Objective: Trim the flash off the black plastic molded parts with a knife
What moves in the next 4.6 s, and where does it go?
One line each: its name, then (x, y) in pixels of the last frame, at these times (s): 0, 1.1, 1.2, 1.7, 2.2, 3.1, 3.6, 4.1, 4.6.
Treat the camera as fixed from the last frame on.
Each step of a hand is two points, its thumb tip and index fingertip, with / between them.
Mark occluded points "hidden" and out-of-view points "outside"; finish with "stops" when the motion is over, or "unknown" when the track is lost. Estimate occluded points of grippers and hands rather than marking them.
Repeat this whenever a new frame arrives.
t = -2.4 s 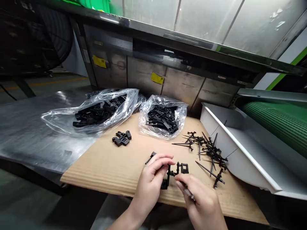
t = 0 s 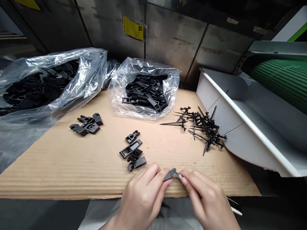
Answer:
craft knife with white handle: (181, 177) (188, 167) (189, 171) (190, 184) (185, 181) (197, 169) (189, 187) (187, 187) (200, 204)
long black plastic buckle part: (169, 175) (164, 176) (165, 176) (171, 179) (172, 180) (167, 178) (169, 179) (170, 180) (181, 179)
left hand: (166, 179)/(172, 173) (161, 174)/(168, 159) (163, 175)/(171, 165) (166, 183)/(174, 180) (166, 182)/(173, 181) (165, 177)/(168, 174) (165, 173)/(166, 180) (165, 174)/(168, 182) (174, 180)/(174, 161)
right hand: (187, 181)/(177, 178) (193, 175)/(184, 167) (194, 182)/(185, 173) (194, 190)/(188, 186) (189, 187)/(184, 187) (199, 180)/(193, 162) (198, 198)/(189, 188) (204, 198)/(188, 183) (184, 193)/(182, 192)

